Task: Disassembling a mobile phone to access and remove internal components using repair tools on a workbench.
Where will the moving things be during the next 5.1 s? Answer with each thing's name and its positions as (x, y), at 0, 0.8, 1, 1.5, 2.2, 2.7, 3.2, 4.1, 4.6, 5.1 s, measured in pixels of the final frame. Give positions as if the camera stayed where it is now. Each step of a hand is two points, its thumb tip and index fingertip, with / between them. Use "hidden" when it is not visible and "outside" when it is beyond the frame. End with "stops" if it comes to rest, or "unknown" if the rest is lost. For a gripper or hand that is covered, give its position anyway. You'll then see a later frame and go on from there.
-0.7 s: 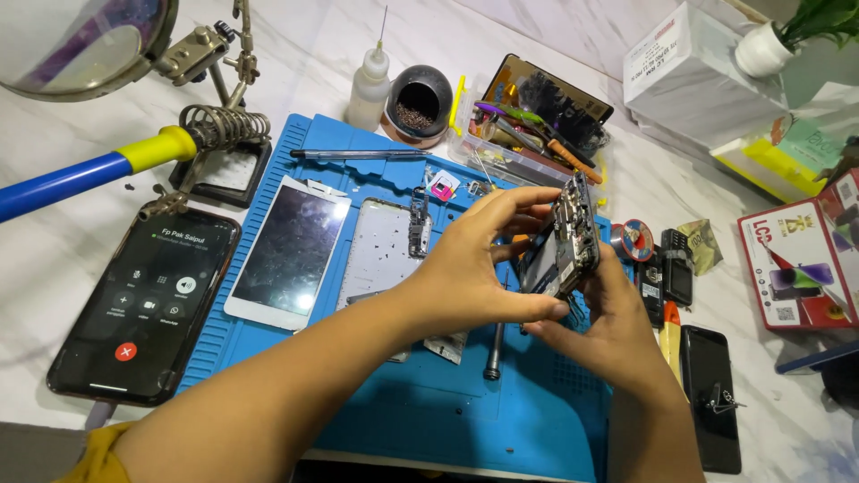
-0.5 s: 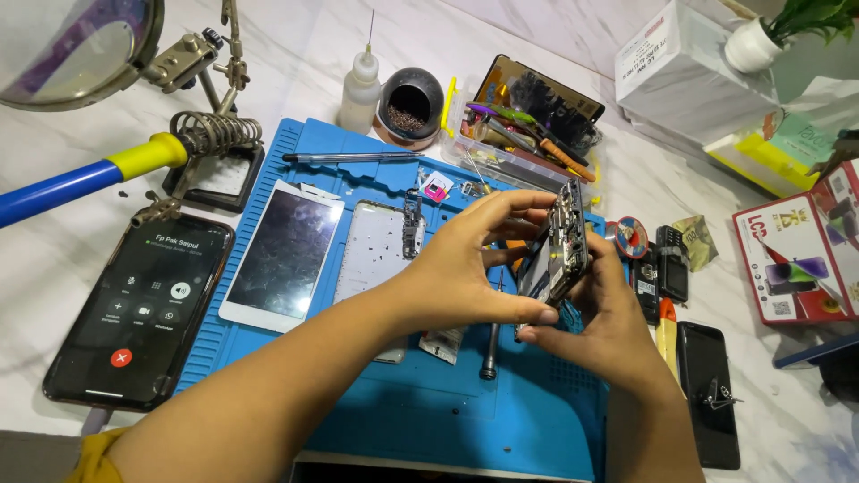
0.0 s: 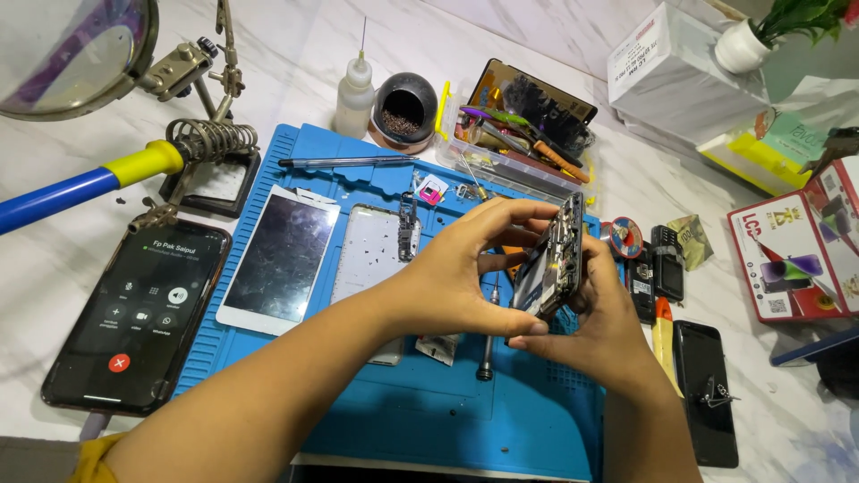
opened phone with exposed circuitry: (553, 260) (553, 278) (555, 284) (550, 286) (548, 279) (548, 275) (544, 273) (546, 274) (546, 273) (620, 409)
left hand: (533, 324)/(557, 217) (529, 337)/(563, 233) (538, 351)/(570, 240) (532, 345)/(569, 241) (542, 340)/(560, 230) (543, 337)/(559, 231) (537, 331)/(556, 230) (539, 336)/(557, 233) (538, 335)/(557, 233) (597, 478)/(654, 351)
right hand: (511, 346)/(548, 234) (505, 346)/(559, 224) (507, 356)/(553, 225) (503, 352)/(569, 217) (696, 423)/(754, 392) (837, 353)/outside outside outside outside (644, 473)/outside

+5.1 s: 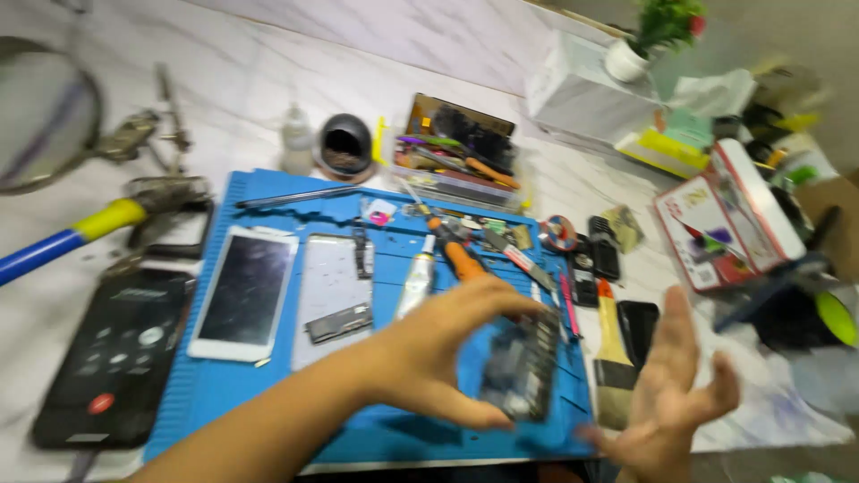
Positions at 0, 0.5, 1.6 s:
opened phone with exposed circuitry: (521, 365) (481, 366) (522, 340)
black smartphone showing a call screen: (118, 354) (118, 354) (185, 445)
left hand: (508, 425)/(542, 313) (205, 381)/(136, 305) (155, 452)/(157, 406)
right hand: (574, 427)/(718, 362) (448, 411)/(528, 332) (485, 375)/(548, 300)

